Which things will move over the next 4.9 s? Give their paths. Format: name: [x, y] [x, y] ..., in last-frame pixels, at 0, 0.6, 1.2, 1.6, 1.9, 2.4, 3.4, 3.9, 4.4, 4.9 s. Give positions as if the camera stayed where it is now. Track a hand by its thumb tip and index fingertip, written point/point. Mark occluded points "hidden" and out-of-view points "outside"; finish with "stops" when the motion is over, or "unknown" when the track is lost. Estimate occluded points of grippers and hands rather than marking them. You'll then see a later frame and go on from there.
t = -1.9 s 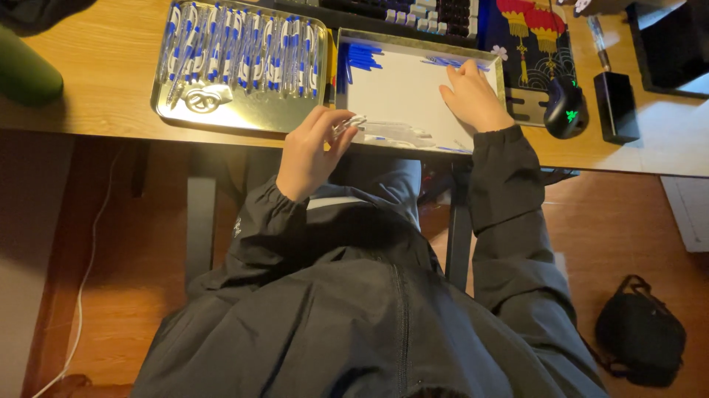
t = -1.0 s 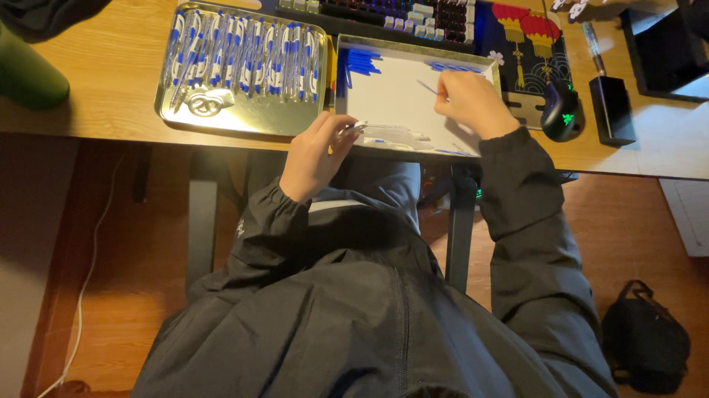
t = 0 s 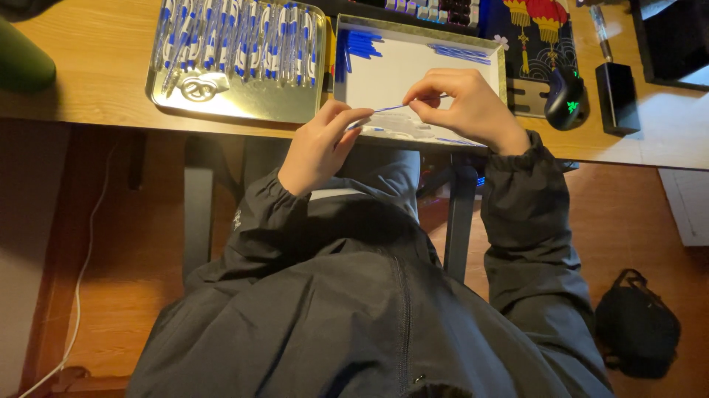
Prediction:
clear pen barrel with white top: [354, 123] [357, 125] [346, 115] [342, 122] [338, 123] [351, 137] [375, 148] [367, 148] [368, 154] [369, 155]
blue pen plunger: hidden hidden hidden hidden hidden [383, 124] [397, 142] [395, 140] [390, 149] hidden
left hand: [357, 129]/[369, 111] [353, 133]/[370, 116] [343, 121]/[354, 103] [343, 124]/[353, 106] [340, 123]/[351, 107] [371, 139]/[365, 130] [386, 148]/[392, 144] [388, 149]/[390, 141] [389, 158]/[389, 134] [391, 159]/[392, 137]
right hand: [410, 104]/[405, 105] [408, 111]/[404, 112] [367, 56]/[366, 62] [354, 67]/[370, 67] [368, 66]/[376, 64] [392, 127]/[390, 116] [409, 136]/[406, 131] [406, 139]/[407, 130] [387, 153]/[395, 146] [386, 155]/[392, 149]

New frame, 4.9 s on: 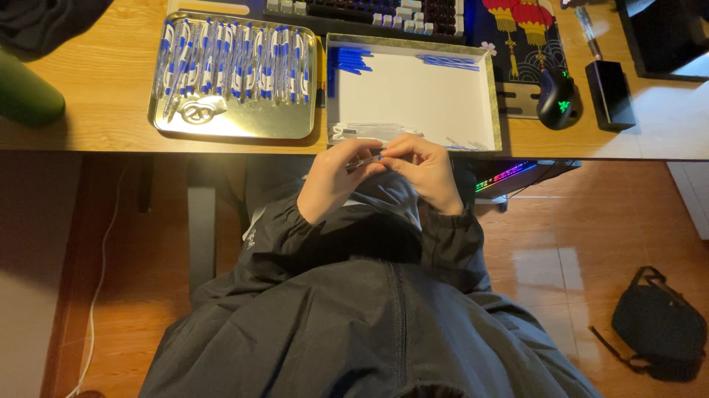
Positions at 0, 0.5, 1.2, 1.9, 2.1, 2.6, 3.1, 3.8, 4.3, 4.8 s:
clear pen barrel with white top: [361, 163] [375, 150] [372, 154] [371, 151] [377, 157] [388, 169] [308, 123] [294, 82] hidden hidden
left hand: [382, 166]/[382, 144] [368, 152]/[371, 147] [372, 158]/[376, 150] [369, 154]/[372, 143] [379, 161]/[385, 148] [383, 170]/[389, 159] [314, 130]/[313, 119] [293, 72]/[294, 55] [289, 86]/[298, 70] [367, 129]/[369, 121]
right hand: [378, 162]/[383, 156] [393, 170]/[415, 106] [400, 177]/[433, 101] [392, 183]/[430, 102] [357, 194]/[391, 112] [379, 183]/[414, 107] [408, 154]/[439, 102] [406, 146]/[419, 106] [408, 141]/[413, 111] [451, 105]/[446, 99]

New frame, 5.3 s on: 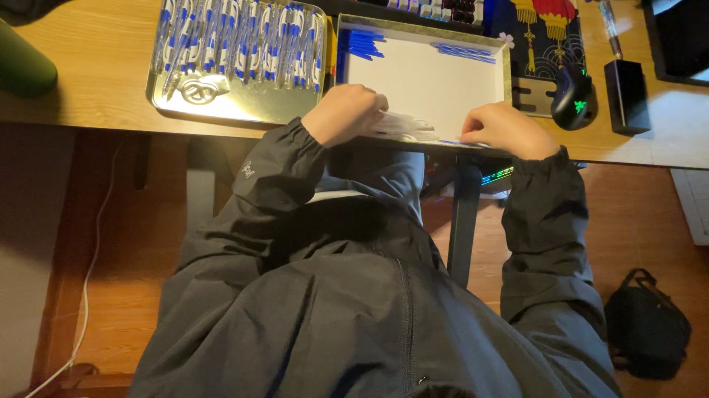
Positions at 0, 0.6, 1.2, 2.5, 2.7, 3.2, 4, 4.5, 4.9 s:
clear pen barrel with white top: hidden [397, 99] [362, 99] [378, 156] [371, 148] [364, 146] stops
white and blue pen clip: hidden hidden hidden [397, 153] [391, 144] [386, 141] stops
left hand: [378, 115]/[375, 115] [378, 109]/[382, 101] [348, 128]/[357, 110] [393, 162]/[388, 151] [385, 152]/[381, 143] [380, 150]/[376, 139] [378, 150]/[367, 150] stops
right hand: [463, 141]/[468, 137] [463, 139]/[473, 132] [459, 113]/[456, 102] [406, 147]/[404, 143] [410, 145]/[405, 139] [396, 142]/[389, 132] [441, 84]/[458, 61] [436, 83]/[458, 56] [464, 75]/[462, 87]

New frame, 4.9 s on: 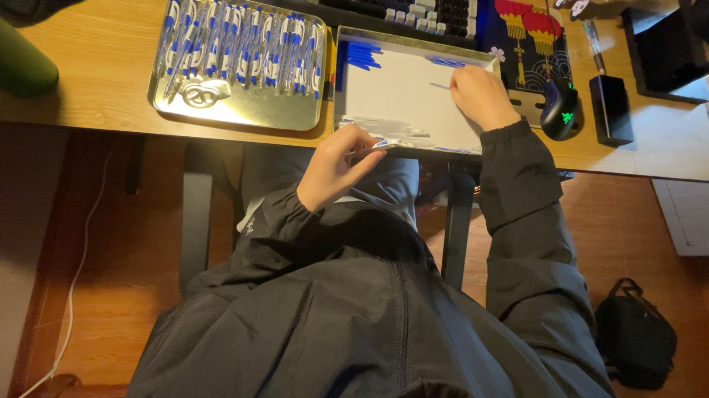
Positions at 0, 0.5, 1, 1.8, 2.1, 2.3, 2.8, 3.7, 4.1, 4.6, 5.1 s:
clear pen barrel with white top: [366, 150] [360, 125] [347, 136] [356, 146] [358, 141] [342, 137] [333, 125] [327, 135] [344, 135] [354, 141] [354, 138]
thin blue ink refill: [448, 87] [435, 82] [410, 147] [424, 144] [400, 136] hidden hidden hidden hidden hidden hidden
blue pen plunger: hidden hidden hidden hidden hidden hidden hidden [376, 113] [378, 125] [381, 134] [377, 129]
left hand: [380, 153]/[372, 152] [364, 135]/[373, 109] [370, 136]/[371, 129] [377, 147]/[381, 142] [376, 144]/[380, 127] [366, 138]/[364, 117] [347, 125]/[338, 90] [350, 126]/[351, 119] [365, 131]/[366, 124] [372, 138]/[374, 135] [369, 138]/[372, 127]
right hand: [460, 83]/[458, 94] [440, 89]/[436, 84] [422, 196]/[394, 135] [473, 146]/[404, 146] [424, 134]/[390, 132] [399, 97]/[386, 93] [369, 71]/[372, 74] [393, 119]/[386, 115] [396, 130]/[393, 126] [395, 135]/[390, 132] [425, 124]/[418, 95]

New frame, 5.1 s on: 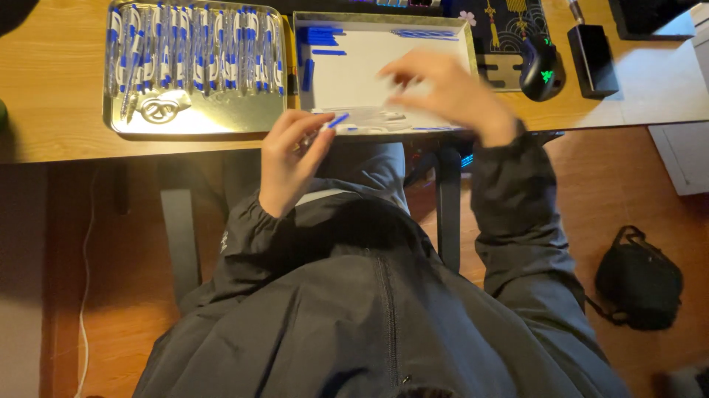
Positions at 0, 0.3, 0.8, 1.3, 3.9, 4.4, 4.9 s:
clear pen barrel with white top: [315, 133] [316, 143] [296, 143] [296, 139] hidden hidden hidden
blue pen plunger: [338, 119] [313, 108] [250, 113] [255, 114] hidden hidden hidden
black computer mouse with green logo: [541, 69] [538, 59] [536, 62] [529, 60] [516, 58] [519, 58] [523, 57]
left hand: [330, 130]/[332, 118] [317, 126]/[319, 119] [228, 104]/[276, 140] [255, 107]/[269, 113] unknown
right hand: [391, 106]/[380, 75] [518, 47]/[539, 34] [520, 68]/[536, 44] [520, 67]/[533, 46] [518, 65]/[528, 43] [517, 69]/[529, 46] [522, 71]/[533, 47]

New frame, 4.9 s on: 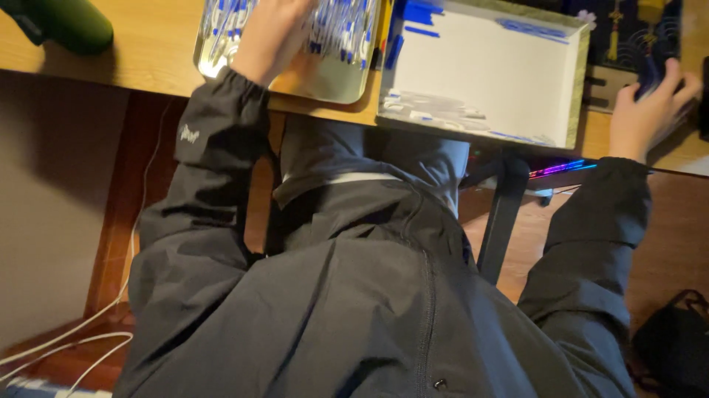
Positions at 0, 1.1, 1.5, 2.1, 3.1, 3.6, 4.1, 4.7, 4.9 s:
black computer mouse with green logo: [655, 75] [678, 70] [673, 98] stops
clear pen barrel with white top: hidden hidden hidden [390, 86] [372, 105] [390, 107] [398, 109] [393, 110] [389, 108]
left hand: [290, 17]/[305, 9] [422, 93]/[417, 93] [420, 84]/[426, 81] [375, 78]/[363, 28] [381, 87]/[380, 69] [395, 103]/[403, 92] [401, 107]/[410, 98] [393, 111]/[407, 96] [390, 111]/[404, 95]
right hand: [641, 90]/[666, 65] [663, 77]/[690, 67] [537, 61]/[526, 60] [537, 134]/[571, 135] [543, 105]/[541, 108] [547, 92]/[540, 94] [508, 111]/[499, 116] [501, 127]/[494, 123] [514, 131]/[508, 127]

